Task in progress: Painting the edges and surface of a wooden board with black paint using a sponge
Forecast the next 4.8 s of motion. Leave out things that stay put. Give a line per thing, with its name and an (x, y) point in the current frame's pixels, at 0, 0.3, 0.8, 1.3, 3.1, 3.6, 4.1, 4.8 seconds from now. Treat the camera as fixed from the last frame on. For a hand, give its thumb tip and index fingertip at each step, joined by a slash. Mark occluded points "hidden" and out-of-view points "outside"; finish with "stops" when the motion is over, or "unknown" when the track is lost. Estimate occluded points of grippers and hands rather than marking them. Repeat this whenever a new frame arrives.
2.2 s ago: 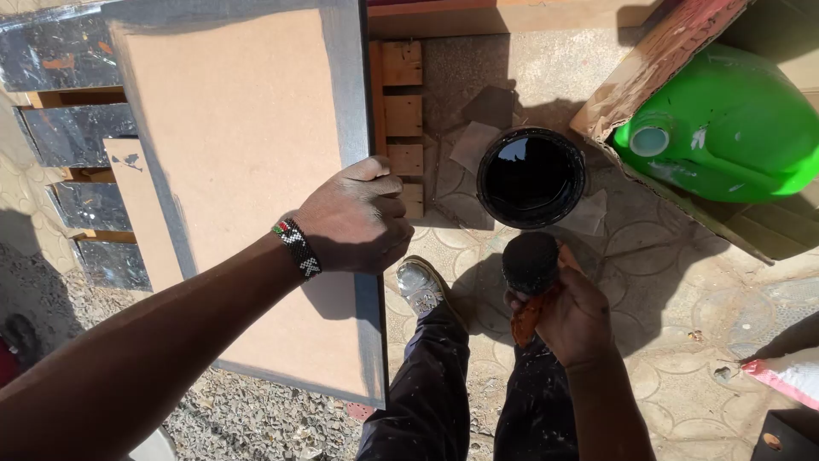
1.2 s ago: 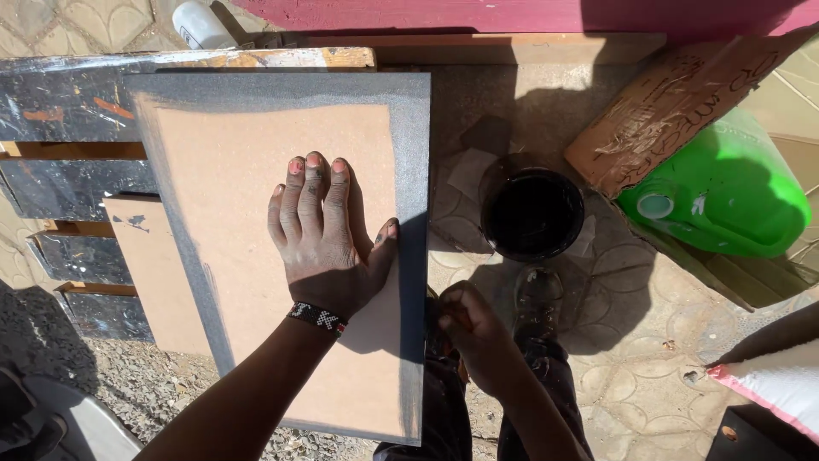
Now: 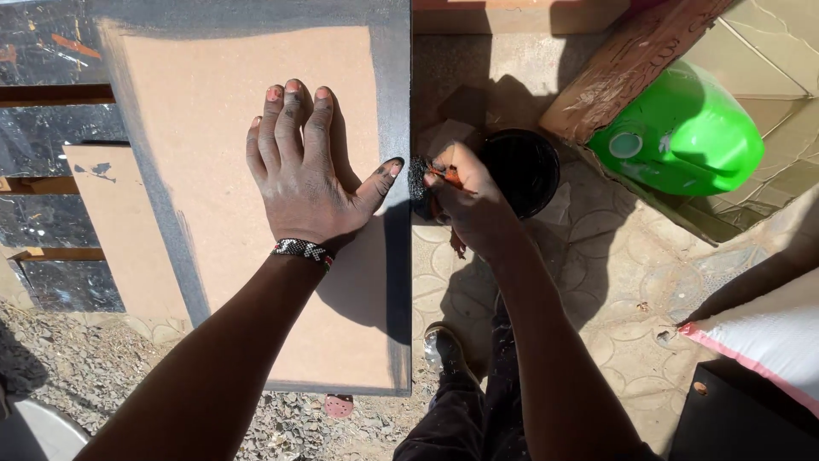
wooden board with black painted edges: (271, 179) (279, 177) hidden hidden (285, 198) (294, 206) (303, 214) (318, 214)
orange sponge soaked in black paint: (427, 186) (421, 365) (423, 332) (423, 336) (444, 245) (443, 369) (424, 392) (408, 78)
right hand: (428, 178)/(434, 176) (423, 356)/(431, 355) (425, 328)/(431, 321) (430, 340)/(436, 339) (438, 219)/(428, 216) (433, 352)/(421, 349) (432, 406)/(414, 399) (430, 80)/(402, 70)

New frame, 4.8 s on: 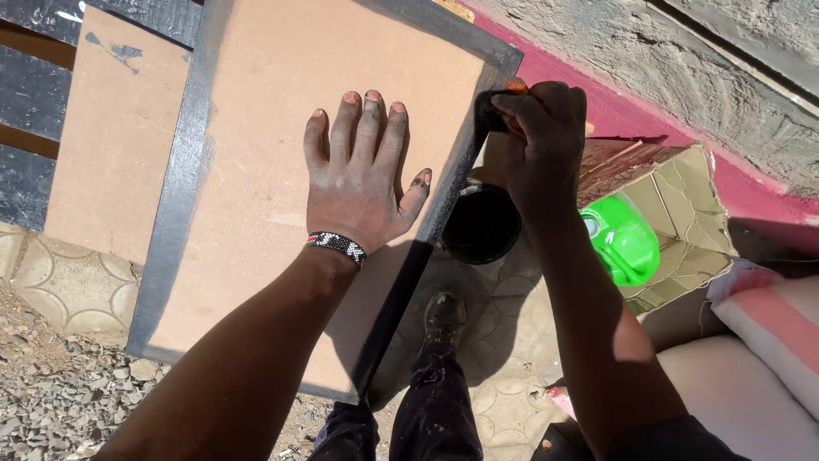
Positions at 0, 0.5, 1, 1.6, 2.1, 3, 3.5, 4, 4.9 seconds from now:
wooden board with black painted edges: (314, 192) (318, 173) (309, 190) (327, 186) (213, 190) (327, 212) stops
orange sponge soaked in black paint: (496, 110) (580, 37) (466, 209) (482, 231) (582, 305) (473, 235) (478, 221) (468, 254) (469, 248)
left hand: (427, 171)/(398, 106) (432, 174)/(402, 111) (404, 131)/(367, 79) outside/(247, 17) (462, 118)/(384, 128) (485, 302)/(475, 280) (468, 305)/(452, 287) (471, 309)/(455, 291) (470, 339)/(463, 327)
right hand: (512, 120)/(498, 102) (593, 35)/(600, 34) (491, 203)/(491, 181) (503, 228)/(500, 195) (609, 312)/(607, 277) (480, 232)/(476, 228) (483, 230)/(478, 236) (465, 252)/(469, 256) (468, 252)/(469, 241)

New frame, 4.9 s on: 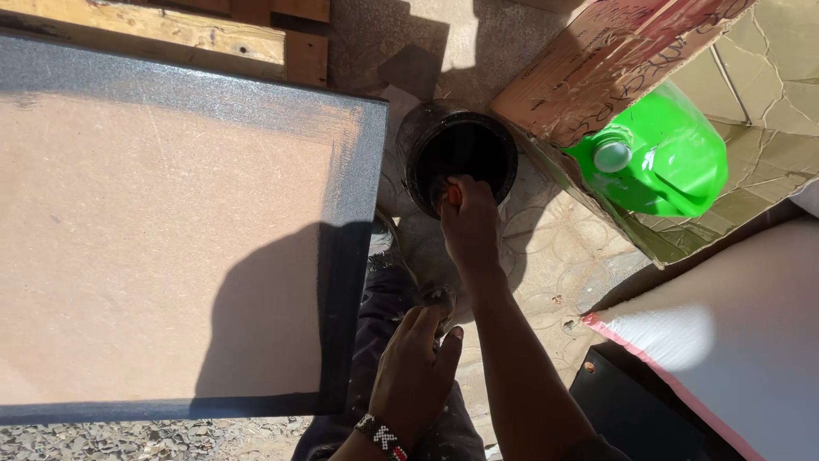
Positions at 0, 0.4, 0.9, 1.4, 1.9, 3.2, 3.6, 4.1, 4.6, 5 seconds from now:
wooden board with black painted edges: (128, 243) (128, 243) outside (44, 260) (10, 261) outside outside outside outside (10, 251)
orange sponge soaked in black paint: (448, 193) (468, 280) (375, 372) (381, 221) (349, 364) (354, 179) (331, 371) (399, 199) (407, 236) (373, 222)
left hand: (457, 330)/(451, 308) (458, 340)/(442, 343) (253, 256)/(153, 161) (285, 253)/(175, 154) (279, 241)/(165, 152) (291, 243)/(182, 149) (283, 243)/(184, 148) (282, 239)/(175, 151) (276, 242)/(165, 157) (270, 234)/(160, 154)
right hand: (447, 200)/(448, 183) (481, 246)/(469, 251) (371, 389)/(379, 355) (387, 219)/(392, 183) (347, 369)/(357, 367) (361, 190)/(373, 175) (338, 397)/(323, 381) (408, 191)/(423, 189) (420, 243)/(409, 216) (370, 190)/(356, 189)

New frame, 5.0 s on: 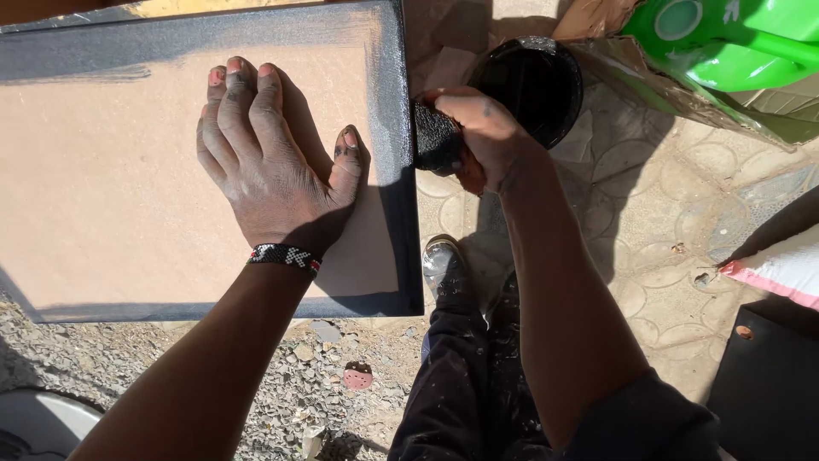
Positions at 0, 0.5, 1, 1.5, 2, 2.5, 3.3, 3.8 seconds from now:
wooden board with black painted edges: (192, 173) (193, 179) (191, 180) (178, 183) (191, 188) (195, 178) (173, 194) (158, 177)
orange sponge soaked in black paint: (442, 142) (446, 310) (444, 220) outside (439, 327) (398, 56) (488, 317) (424, 196)
left hand: (347, 130)/(267, 75) (341, 135)/(263, 81) (350, 133)/(270, 79) (347, 137)/(267, 78) (345, 137)/(268, 84) (334, 130)/(258, 77) (337, 143)/(264, 86) (343, 136)/(274, 77)
right hand: (434, 110)/(422, 115) (440, 295)/(439, 306) (422, 185)/(413, 198) outside (444, 324)/(443, 320) (410, 45)/(406, 54) (489, 293)/(470, 299) (439, 250)/(452, 144)

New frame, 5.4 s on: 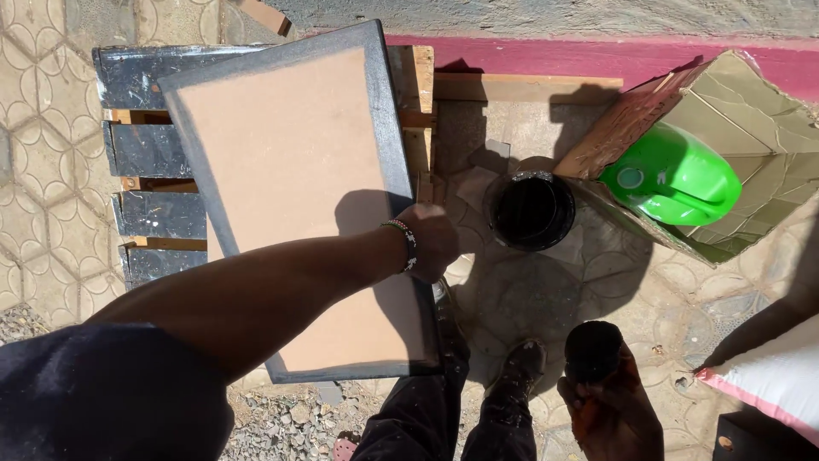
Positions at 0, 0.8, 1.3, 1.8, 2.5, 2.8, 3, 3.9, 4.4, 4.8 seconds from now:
wooden board with black painted edges: (307, 211) (348, 273) (348, 273) (348, 273) (348, 273) (348, 273) (348, 273) (314, 213) (314, 218) (313, 207)
orange sponge soaked in black paint: hidden (547, 291) (536, 241) (527, 213) (523, 241) (525, 239) (525, 274) (428, 416) (443, 279) (432, 431)
left hand: (437, 261)/(430, 263) (495, 353)/(504, 337) (516, 322)/(515, 316) (521, 291)/(520, 286) (522, 316)/(525, 313) (519, 338)/(528, 334) (514, 363)/(529, 363) (439, 252)/(407, 217) (429, 226)/(400, 196) (426, 214)/(397, 186)

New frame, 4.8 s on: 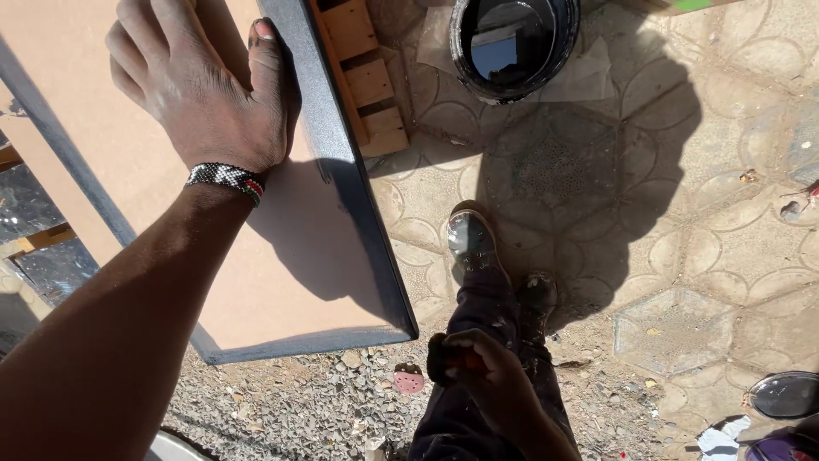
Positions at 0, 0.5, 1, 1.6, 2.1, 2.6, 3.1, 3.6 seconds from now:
wooden board with black painted edges: (198, 128) (221, 158) (225, 183) (251, 185) (243, 192) (260, 163) (252, 171) (243, 173)
orange sponge soaked in black paint: (449, 359) (363, 126) (398, 212) outside (388, 161) outside outside (388, 161)
left hand: (256, 28)/outside (232, 7)/outside (272, 32)/outside (275, 37)/outside (261, 18)/outside (233, 4)/outside outside outside
right hand: (449, 372)/(446, 354) (372, 126)/(371, 117) (395, 206)/(404, 206) outside (391, 161)/(391, 151) outside outside (384, 145)/(394, 128)

